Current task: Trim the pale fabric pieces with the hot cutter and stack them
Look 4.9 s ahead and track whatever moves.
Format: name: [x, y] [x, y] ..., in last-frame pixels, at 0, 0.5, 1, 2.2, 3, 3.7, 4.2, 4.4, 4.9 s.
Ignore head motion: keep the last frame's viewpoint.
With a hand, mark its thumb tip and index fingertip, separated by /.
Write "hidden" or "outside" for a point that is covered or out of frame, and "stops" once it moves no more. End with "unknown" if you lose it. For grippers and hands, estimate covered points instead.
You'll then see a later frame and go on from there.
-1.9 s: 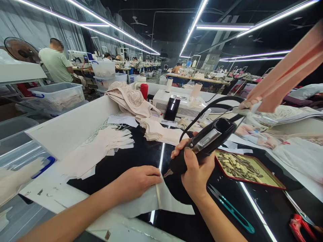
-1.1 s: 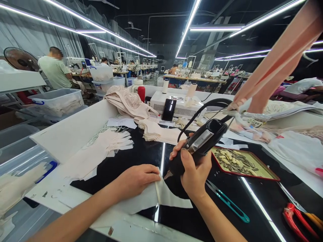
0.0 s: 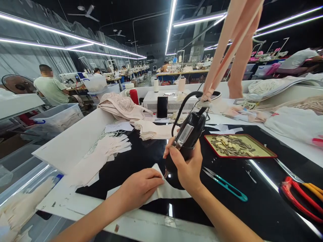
black hot cutter: [187, 140] [196, 142] [216, 151] [213, 157] [206, 152] [204, 152] [204, 153] [202, 152] [199, 149]
pale fabric piece: [159, 188] [160, 190] [144, 182] [143, 183] stops
left hand: [158, 184]/[166, 185] [156, 183]/[165, 186] [166, 187]/[173, 189] [165, 195]/[174, 196] [163, 197]/[173, 199] [161, 199]/[172, 201] stops
right hand: [167, 145]/[176, 139] [175, 145]/[185, 140] [191, 158]/[202, 152] [187, 166]/[198, 157] [182, 160]/[193, 152] [181, 158]/[190, 151] [180, 161]/[192, 153] [179, 159]/[190, 153] [176, 155]/[186, 151]

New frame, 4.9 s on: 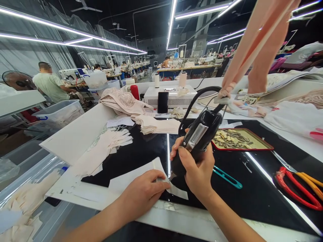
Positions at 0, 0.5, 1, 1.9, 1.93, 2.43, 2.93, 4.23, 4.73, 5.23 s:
black hot cutter: [198, 140] [196, 138] [192, 135] [215, 123] [216, 123] [237, 123] stops
pale fabric piece: [142, 173] [142, 173] [142, 173] [156, 181] [156, 181] [152, 181] [156, 194] [156, 129] [159, 123] [159, 126]
left hand: [160, 187]/[172, 189] [161, 187]/[172, 188] [162, 188]/[172, 188] [156, 168]/[161, 170] [157, 169]/[162, 171] [157, 161]/[156, 165] [173, 181]/[165, 174] [143, 117]/[144, 118] unknown
right hand: [176, 145]/[185, 142] [173, 144]/[183, 138] [172, 143]/[181, 140] [200, 136]/[216, 117] [207, 138]/[224, 120] [178, 174]/[172, 183] [170, 167]/[161, 164] [172, 128]/[169, 126] [174, 120]/[175, 120] [173, 123]/[175, 121]

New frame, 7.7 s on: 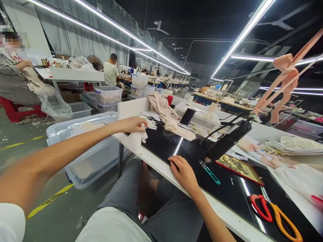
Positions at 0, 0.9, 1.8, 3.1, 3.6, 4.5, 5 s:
black hot cutter: [228, 141] [228, 141] [228, 141] [228, 141] [228, 141] [227, 130] [218, 135]
pale fabric piece: [136, 136] [170, 156] [171, 151] [173, 149] [172, 148] [171, 150] [167, 147]
left hand: [144, 131]/[146, 129] [168, 151]/[175, 150] [183, 141]/[175, 145] [171, 155]/[172, 153] [169, 155]/[172, 155] [168, 150]/[168, 153] [175, 164]/[172, 166]
right hand: [169, 162]/[168, 160] [181, 156]/[168, 158] [176, 149]/[171, 153] [188, 150]/[179, 142] [187, 152]/[176, 146] [212, 131]/[223, 130] [202, 136]/[218, 129]

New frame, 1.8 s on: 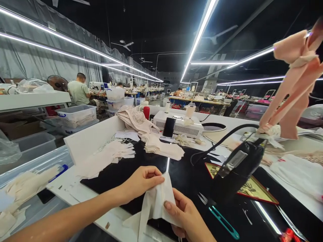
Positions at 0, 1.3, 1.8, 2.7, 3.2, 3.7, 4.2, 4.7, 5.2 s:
black hot cutter: [237, 168] [237, 168] [237, 168] [219, 155] [210, 170] [202, 170] [197, 171] [194, 172] [193, 173]
pale fabric piece: [156, 200] [161, 184] [159, 184] [157, 189] [152, 185] stops
left hand: [169, 180]/[161, 184] [159, 199]/[160, 194] [157, 199]/[161, 198] [153, 192]/[155, 196] [168, 218]/[164, 223] [167, 214]/[168, 221] [170, 214]/[170, 220] [170, 213]/[170, 211] [168, 209]/[171, 215]
right hand: [163, 200]/[158, 197] [180, 178]/[166, 167] [179, 187]/[164, 179] [203, 158]/[216, 152] [193, 177]/[211, 156] [188, 177]/[205, 160] [186, 178]/[202, 160] stops

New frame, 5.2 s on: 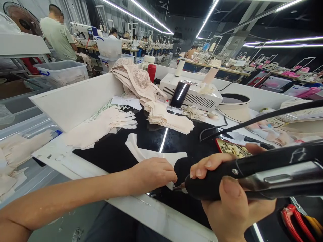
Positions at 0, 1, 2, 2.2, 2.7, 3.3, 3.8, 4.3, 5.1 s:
black hot cutter: [258, 175] [259, 177] [261, 171] [260, 171] [261, 170] [256, 169] [274, 153] [260, 158] [258, 159]
pale fabric piece: [154, 155] [154, 156] [155, 156] [154, 156] [155, 155] [156, 157] [144, 166] [137, 161] [135, 159]
left hand: [170, 179]/[173, 184] [169, 185]/[171, 190] [168, 185]/[171, 188] [168, 185]/[171, 189] [168, 184]/[172, 188] [165, 184]/[168, 184] [166, 200]/[168, 201] [178, 189]/[186, 185] [174, 187]/[184, 183]
right hand: [219, 168]/[248, 146] [221, 168]/[248, 147] [223, 164]/[248, 147] [220, 164]/[247, 146] [221, 162]/[247, 145] [214, 167]/[239, 144] [233, 145]/[260, 147] [231, 152]/[256, 152] [225, 152]/[257, 150]

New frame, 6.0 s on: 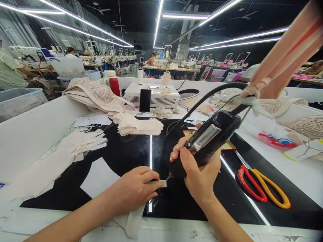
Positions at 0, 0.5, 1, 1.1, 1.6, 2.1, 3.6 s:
black hot cutter: [207, 141] [211, 148] [214, 143] [213, 142] [212, 143] [205, 145] [198, 150]
left hand: [157, 193]/[165, 185] [157, 193]/[165, 185] [157, 190]/[165, 185] [158, 189]/[165, 185] [152, 184]/[154, 190] [151, 181]/[150, 192] [152, 181]/[151, 191]
right hand: [176, 146]/[196, 136] [180, 152]/[197, 145] [185, 147]/[201, 133] [183, 146]/[199, 132] [183, 147]/[200, 129] [179, 144]/[198, 126] [176, 152]/[187, 141]

